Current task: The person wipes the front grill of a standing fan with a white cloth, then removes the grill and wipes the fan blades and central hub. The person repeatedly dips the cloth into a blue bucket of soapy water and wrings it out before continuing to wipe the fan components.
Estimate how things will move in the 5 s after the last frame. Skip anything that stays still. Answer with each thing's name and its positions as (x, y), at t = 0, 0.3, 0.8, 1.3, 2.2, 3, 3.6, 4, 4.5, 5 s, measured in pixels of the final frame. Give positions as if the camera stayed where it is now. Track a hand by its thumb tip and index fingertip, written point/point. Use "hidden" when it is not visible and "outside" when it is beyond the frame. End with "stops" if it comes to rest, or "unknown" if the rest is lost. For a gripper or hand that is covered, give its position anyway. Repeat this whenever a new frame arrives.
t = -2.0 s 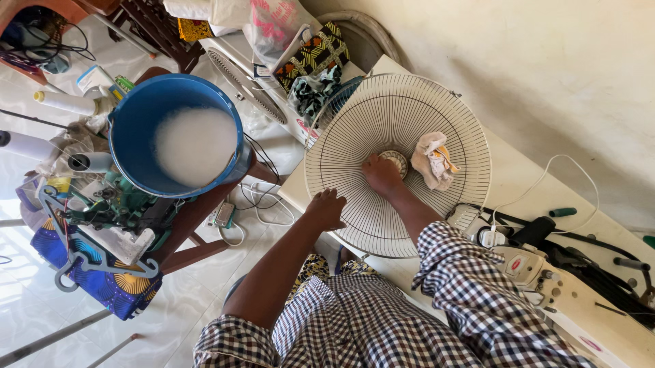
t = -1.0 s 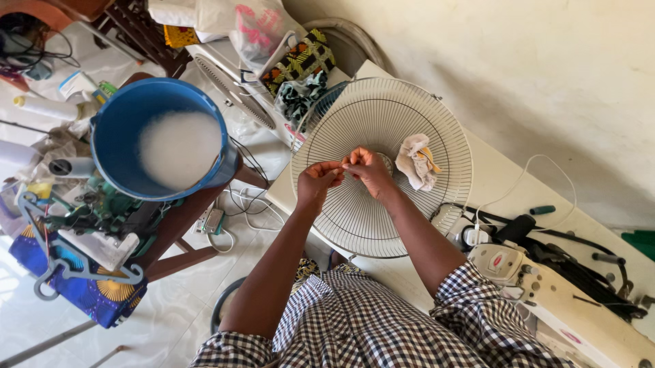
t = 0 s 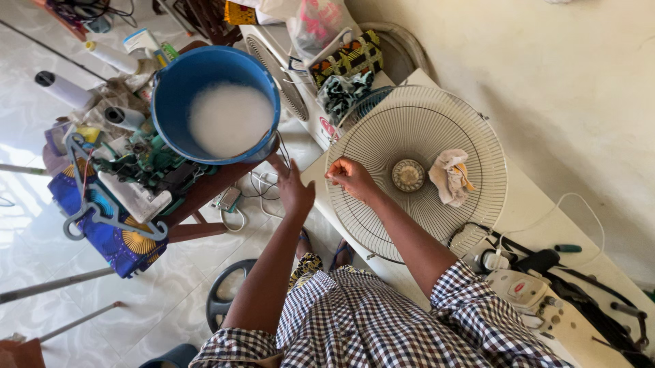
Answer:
left hand: (313, 184)/(294, 162) (372, 186)/(368, 166) (387, 196)/(385, 177) (390, 193)/(388, 172) (392, 193)/(384, 171) (397, 200)/(390, 178) (397, 198)/(389, 176) (398, 196)/(389, 176) (396, 198)/(388, 177) (382, 169)/(379, 158)
right hand: (329, 176)/(330, 174) (372, 168)/(374, 167) (425, 153)/(426, 150) (417, 156)/(414, 151) (406, 157)/(409, 155) (433, 163)/(434, 159) (424, 153)/(425, 153) (421, 160)/(417, 152) (426, 160)/(428, 156) (396, 163)/(406, 162)

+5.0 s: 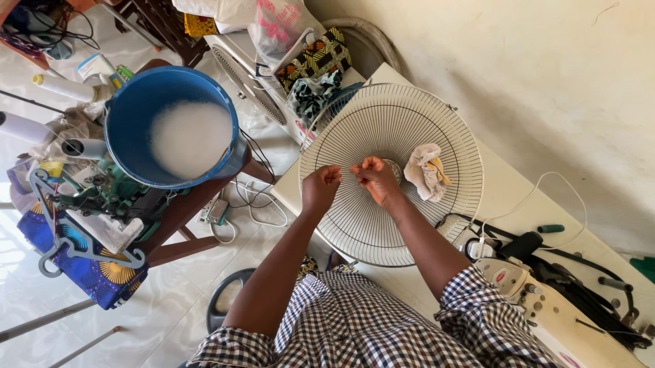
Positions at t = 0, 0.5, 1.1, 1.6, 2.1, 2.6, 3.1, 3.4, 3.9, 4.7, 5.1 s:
white cloth with yellow trim: (427, 172) (427, 172) (427, 172) (427, 172) (424, 159) (407, 168) (368, 184) (355, 164) (228, 119) (228, 153) hidden
left hand: (340, 178)/(337, 168) (293, 184)/(290, 183) (255, 198)/(250, 198) (305, 178)/(300, 176) (329, 199)/(315, 180) (344, 193)/(330, 172) (361, 189)/(353, 181) (327, 174)/(312, 159) (137, 127)/(134, 129) (123, 133)/(122, 128) (91, 115)/(84, 105)
right hand: (356, 169)/(366, 167) (306, 177)/(313, 175) (297, 173)/(298, 177) (333, 176)/(334, 175) (420, 180)/(424, 159) (432, 165)/(411, 156) (390, 184)/(377, 177) (364, 157)/(355, 150) (186, 106)/(177, 96) (205, 159)/(206, 157) (131, 109)/(138, 98)

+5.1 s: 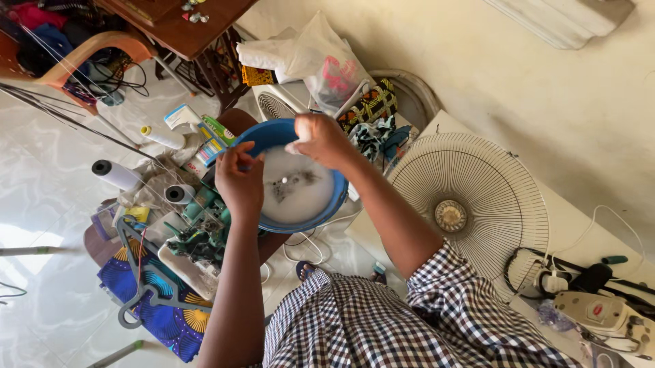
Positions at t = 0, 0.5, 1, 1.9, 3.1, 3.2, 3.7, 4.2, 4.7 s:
blue bucket of soapy water: (289, 176) (289, 176) (289, 176) (289, 176) (332, 197) (345, 216) outside outside outside
left hand: (260, 159)/(254, 149) (291, 181)/(295, 172) (318, 237)/(307, 229) (423, 254)/(406, 246) (319, 344)/(301, 341) (328, 360)/(308, 356) outside outside outside
right hand: (294, 154)/(299, 144) (333, 182)/(329, 183) (346, 175)/(365, 173) (470, 244)/(470, 241) (337, 214)/(353, 208) (343, 233)/(362, 225) outside outside outside

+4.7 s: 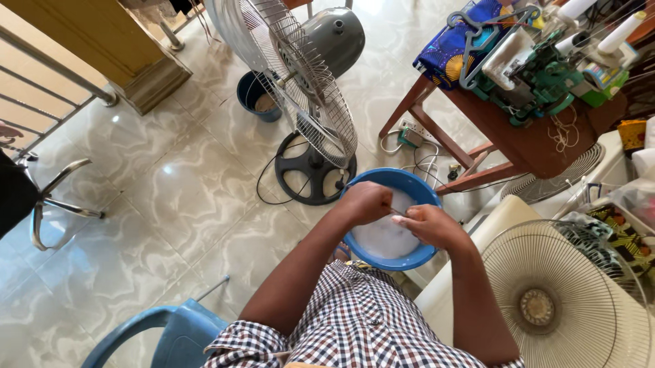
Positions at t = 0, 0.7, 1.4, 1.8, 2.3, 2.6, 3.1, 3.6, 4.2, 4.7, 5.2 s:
blue bucket of soapy water: (391, 219) (292, 169) (111, 97) (88, 68) (130, 42) (139, 47) (145, 48) (168, 58) stops
darker blue bucket of rinse water: (261, 95) (261, 95) (261, 95) (261, 95) (261, 95) (225, 65) (227, 78) (236, 100) (228, 163) (203, 211) (280, 259)
wet off-white cloth: (265, 103) (265, 103) (265, 103) (265, 103) (265, 103) (265, 103) (197, 44) (214, 59) (194, 139) (163, 184) (237, 233)
left hand: (388, 211)/(383, 208) (299, 166)/(286, 167) (127, 95)/(118, 101) (100, 73)/(93, 77) (146, 61)/(138, 62) (153, 60)/(144, 61) (157, 54)/(145, 56) (210, 71)/(209, 65) (217, 131)/(226, 134) (199, 189)/(203, 181) (284, 262)/(286, 246)
right hand: (397, 220)/(416, 231) (302, 167)/(315, 167) (126, 93)/(152, 98) (106, 66)/(121, 73) (186, 28)/(187, 25) (200, 27)/(211, 28) (212, 41)/(212, 48) (226, 64)/(223, 75) (223, 139)/(214, 145) (201, 191)/(192, 203) (281, 263)/(276, 272)

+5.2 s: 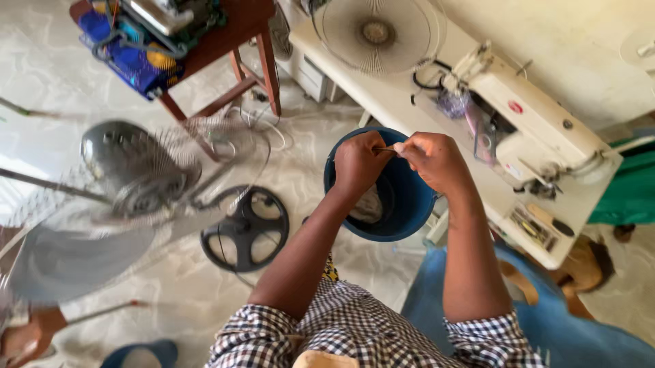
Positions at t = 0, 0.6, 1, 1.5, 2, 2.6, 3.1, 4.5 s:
darker blue bucket of rinse water: (381, 184) (340, 37) outside outside outside outside stops
wet off-white cloth: (366, 203) (342, 86) (283, 40) (271, 24) (259, 19) (281, 74) hidden (297, 20)
left hand: (395, 148)/(380, 150) outside outside outside outside outside outside outside
right hand: (398, 148)/(404, 158) (381, 26)/(395, 8) outside outside outside (252, 31)/(242, 24) (256, 16)/(248, 18) outside

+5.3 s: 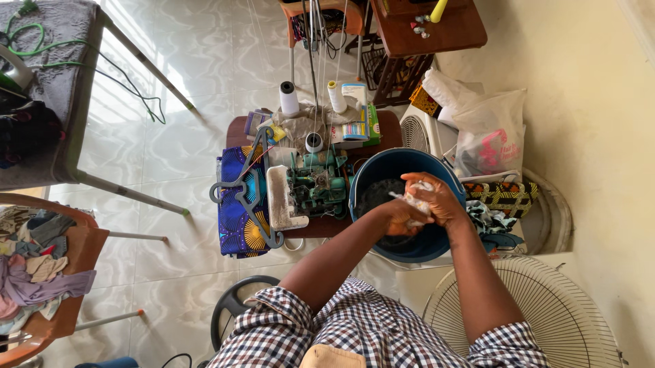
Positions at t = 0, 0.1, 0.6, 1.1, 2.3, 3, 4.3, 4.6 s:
wet off-white cloth: (417, 202) (417, 203) (414, 192) (420, 200) (399, 177) (391, 157) outside (523, 356)
left hand: (431, 221)/(430, 213) (429, 225)/(428, 215) (424, 215)/(420, 209) (431, 212)/(432, 210) (400, 198)/(394, 172) (388, 180)/(380, 155) outside/(534, 367) outside/(518, 347)
right hand: (409, 190)/(404, 183) (405, 190)/(400, 186) (414, 167)/(408, 178) (419, 184)/(414, 177) (405, 145)/(395, 153) (398, 173)/(403, 165) outside outside

